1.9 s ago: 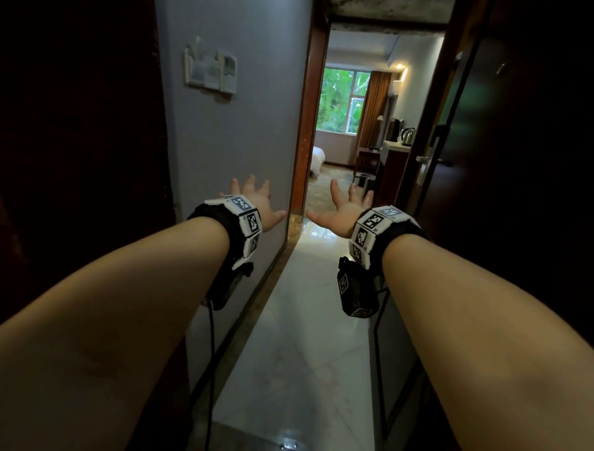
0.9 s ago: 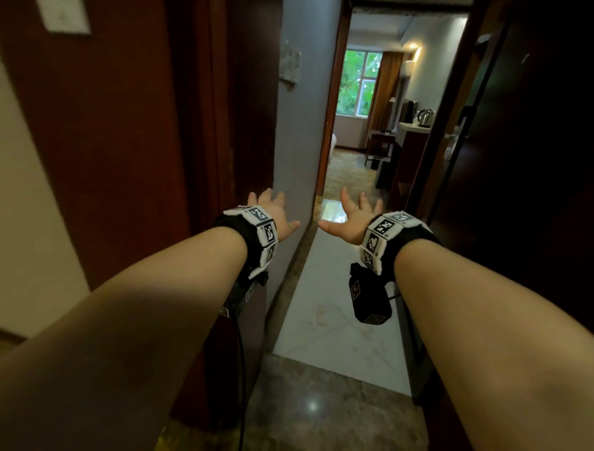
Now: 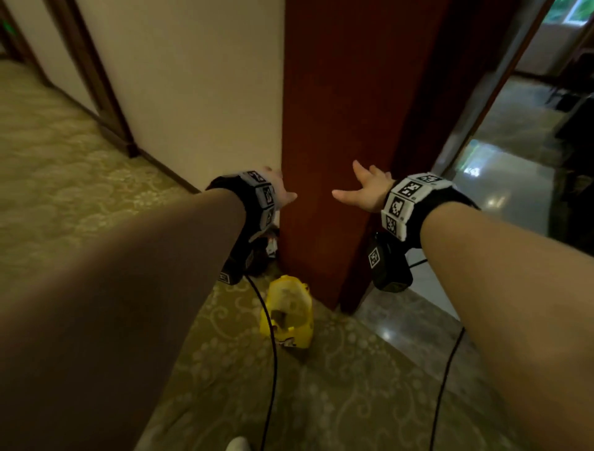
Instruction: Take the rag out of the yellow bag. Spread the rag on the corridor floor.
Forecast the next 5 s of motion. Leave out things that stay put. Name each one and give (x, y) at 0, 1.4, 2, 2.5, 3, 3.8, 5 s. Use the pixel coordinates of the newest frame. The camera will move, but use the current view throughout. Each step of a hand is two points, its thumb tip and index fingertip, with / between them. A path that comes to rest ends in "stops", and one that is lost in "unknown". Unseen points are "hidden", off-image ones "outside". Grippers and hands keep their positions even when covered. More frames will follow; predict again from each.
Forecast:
brown striped rag: hidden hidden hidden (278, 298) (295, 267) (364, 226) (536, 206)
left hand: (296, 189)/(276, 168) (276, 284)/(275, 279) (270, 289)/(274, 290) (270, 284)/(271, 286) (275, 254)/(277, 257) (359, 215)/(360, 206) (561, 178)/(560, 185)
right hand: (332, 191)/(356, 161) (281, 302)/(282, 304) (276, 311)/(276, 309) (282, 300)/(285, 303) (305, 269)/(309, 274) (377, 198)/(373, 206) (548, 214)/(547, 203)

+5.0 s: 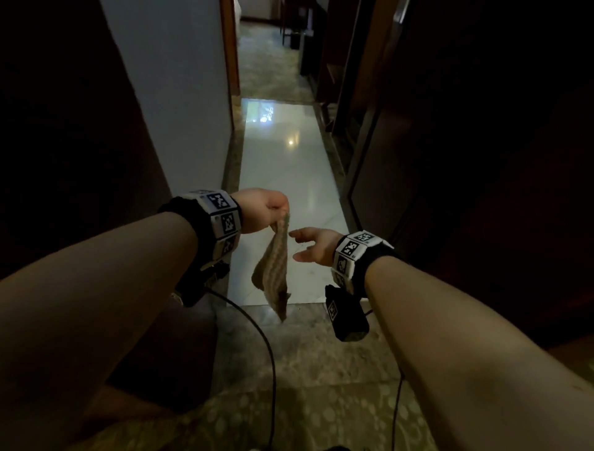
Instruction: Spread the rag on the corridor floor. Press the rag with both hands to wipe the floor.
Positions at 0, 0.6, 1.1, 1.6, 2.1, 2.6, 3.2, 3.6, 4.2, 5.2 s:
brown striped rag: (274, 267) (312, 176) (304, 153) (290, 121) (292, 119) (293, 128) (274, 178) (267, 227) (264, 266) (258, 284)
left hand: (280, 210)/(283, 223) (293, 141)/(297, 144) (294, 112)/(298, 120) (291, 76)/(295, 78) (291, 77)/(294, 79) (265, 110)/(264, 115) (251, 168)/(249, 171) (248, 220)/(246, 223) (259, 268)/(255, 256) (258, 296)/(248, 278)
right hand: (294, 258)/(291, 231) (319, 188)/(317, 185) (314, 154)/(318, 158) (292, 134)/(295, 121) (295, 130)/(296, 129) (308, 126)/(312, 133) (289, 171)/(289, 175) (282, 225)/(282, 230) (272, 268)/(268, 256) (263, 294)/(259, 276)

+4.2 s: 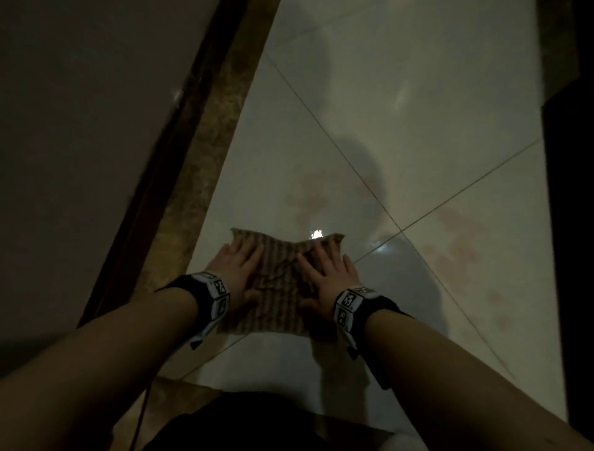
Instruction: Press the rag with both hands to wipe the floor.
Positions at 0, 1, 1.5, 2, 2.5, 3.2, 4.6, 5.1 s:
brown striped rag: (278, 284) (252, 325) (254, 288) (267, 208) (267, 172) (283, 184) (298, 298) (292, 341)
left hand: (261, 290)/(260, 241) (245, 357)/(231, 298) (251, 314)/(238, 251) (267, 237)/(246, 181) (267, 205)/(249, 152) (281, 217)/(268, 156) (286, 334)/(298, 261) (278, 369)/(295, 301)
right hand: (299, 301)/(298, 253) (258, 364)/(259, 304) (260, 318)/(264, 262) (268, 228)/(275, 180) (264, 192)/(273, 145) (279, 204)/(293, 159) (290, 335)/(307, 273) (285, 388)/(304, 320)

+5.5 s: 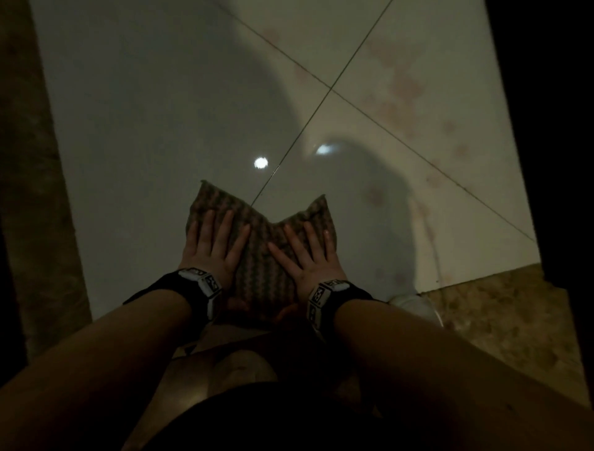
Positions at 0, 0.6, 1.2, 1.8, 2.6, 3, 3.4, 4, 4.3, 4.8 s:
brown striped rag: (261, 265) (290, 218) (282, 118) (278, 62) (324, 102) (332, 154) (335, 204) (334, 256) (332, 260) (370, 243)
left hand: (256, 311)/(248, 221) (288, 255)/(269, 176) (287, 159)/(253, 79) (285, 107)/(261, 29) (325, 148)/(300, 72) (332, 195)/(310, 118) (336, 243)/(316, 170) (335, 296)/(318, 225) (338, 303)/(316, 234) (372, 280)/(359, 209)
right hand: (276, 317)/(270, 242) (298, 261)/(298, 184) (284, 156)/(286, 81) (278, 94)/(273, 19) (319, 132)/(331, 64) (327, 184)/(340, 118) (334, 236)/(344, 172) (344, 293)/(340, 219) (341, 296)/(329, 227) (387, 275)/(367, 213)

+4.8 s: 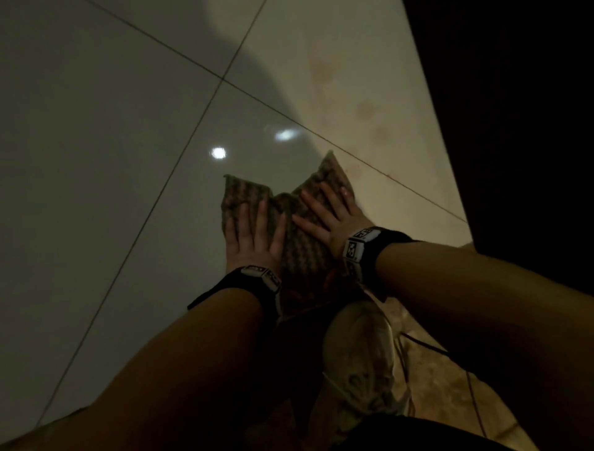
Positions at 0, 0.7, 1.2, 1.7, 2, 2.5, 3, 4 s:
brown striped rag: (295, 244) (331, 221) (311, 134) (291, 57) (291, 32) (313, 43) (354, 119) (379, 237)
left hand: (302, 282)/(278, 208) (336, 249)/(321, 184) (318, 181)/(297, 105) (319, 112)/(274, 33) (325, 90)/(275, 8) (331, 94)/(293, 7) (358, 164)/(338, 82) (354, 261)/(373, 199)
right hand: (318, 275)/(290, 211) (338, 262)/(333, 181) (309, 174)/(303, 93) (298, 102)/(275, 11) (300, 77)/outside (318, 84)/(321, 5) (354, 164)/(366, 87) (370, 282)/(392, 211)

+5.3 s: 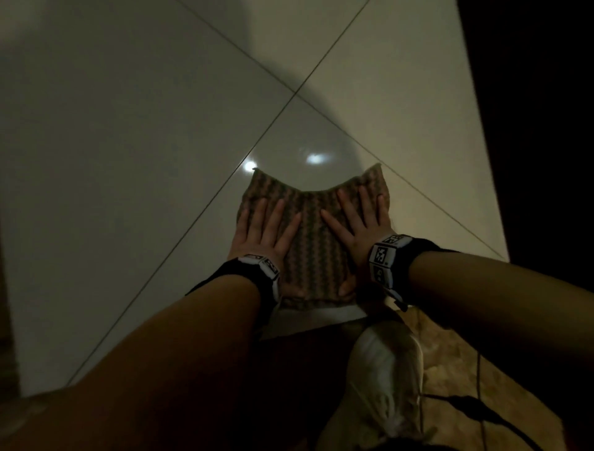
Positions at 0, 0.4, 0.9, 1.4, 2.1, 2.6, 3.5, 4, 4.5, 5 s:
brown striped rag: (314, 244) (270, 256) (174, 275) (115, 282) (100, 214) (92, 126) (66, 66) (64, 62) (100, 79) (199, 84)
left hand: (305, 288)/(296, 208) (267, 299)/(246, 218) (199, 300)/(139, 232) (150, 307)/(65, 254) (135, 239)/(42, 187) (123, 160)/(40, 93) (99, 102)/(20, 28) (98, 96)/(18, 23) (132, 107)/(54, 44) (218, 112)/(166, 43)
right hand: (333, 290)/(324, 206) (295, 310)/(277, 222) (190, 319)/(161, 248) (137, 329)/(97, 257) (129, 255)/(89, 176) (111, 164)/(83, 82) (83, 105)/(49, 22) (84, 103)/(46, 19) (123, 119)/(89, 34) (214, 128)/(190, 46)

